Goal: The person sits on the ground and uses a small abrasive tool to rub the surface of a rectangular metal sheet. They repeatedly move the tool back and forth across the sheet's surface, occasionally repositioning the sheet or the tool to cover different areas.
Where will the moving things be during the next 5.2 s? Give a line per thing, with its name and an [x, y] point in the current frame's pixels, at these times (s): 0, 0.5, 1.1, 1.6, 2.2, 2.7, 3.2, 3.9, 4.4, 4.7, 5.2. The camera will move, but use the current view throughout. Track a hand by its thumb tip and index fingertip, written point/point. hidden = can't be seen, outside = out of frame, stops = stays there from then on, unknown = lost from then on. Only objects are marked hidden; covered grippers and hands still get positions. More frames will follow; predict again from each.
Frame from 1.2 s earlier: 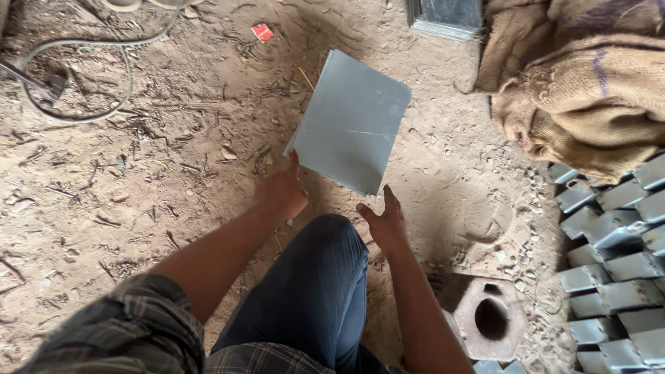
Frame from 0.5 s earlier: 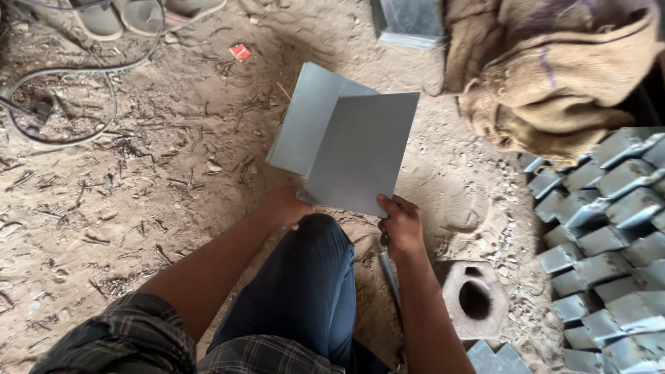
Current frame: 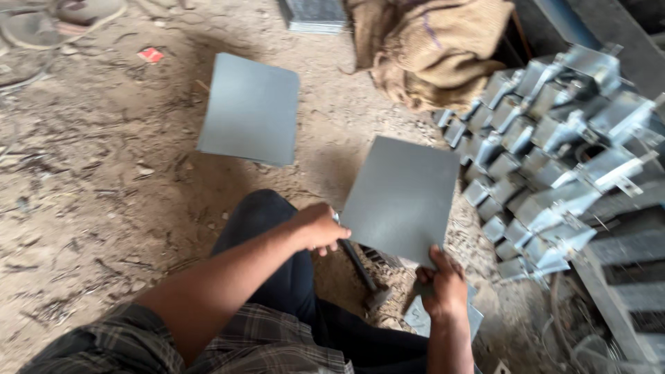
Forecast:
rectangular grey metal sheet: [401, 199] [422, 249] [428, 246] [424, 244] [411, 238] [412, 239] [409, 238] [412, 240] [414, 245] stops
small rectangular metal piece: [337, 217] [354, 268] [383, 263] [375, 260] [367, 265] [371, 268] [370, 262] [371, 265] stops
left hand: [345, 234]/[337, 236] [360, 279]/[360, 253] [380, 255]/[392, 228] [368, 259]/[361, 239] [357, 267]/[358, 259] [360, 277]/[363, 259] [364, 281]/[368, 239] [370, 279]/[372, 248] [369, 282]/[373, 251] [365, 284]/[364, 240] [363, 279]/[363, 258]
right hand: [434, 251]/[433, 255] [435, 300]/[425, 303] [434, 293]/[432, 291] [433, 294]/[431, 292] [429, 295]/[426, 286] [430, 297]/[430, 289] [445, 324]/[440, 307] [400, 320]/[393, 306] [398, 321]/[391, 309] [402, 325]/[394, 308] [408, 327]/[399, 310]

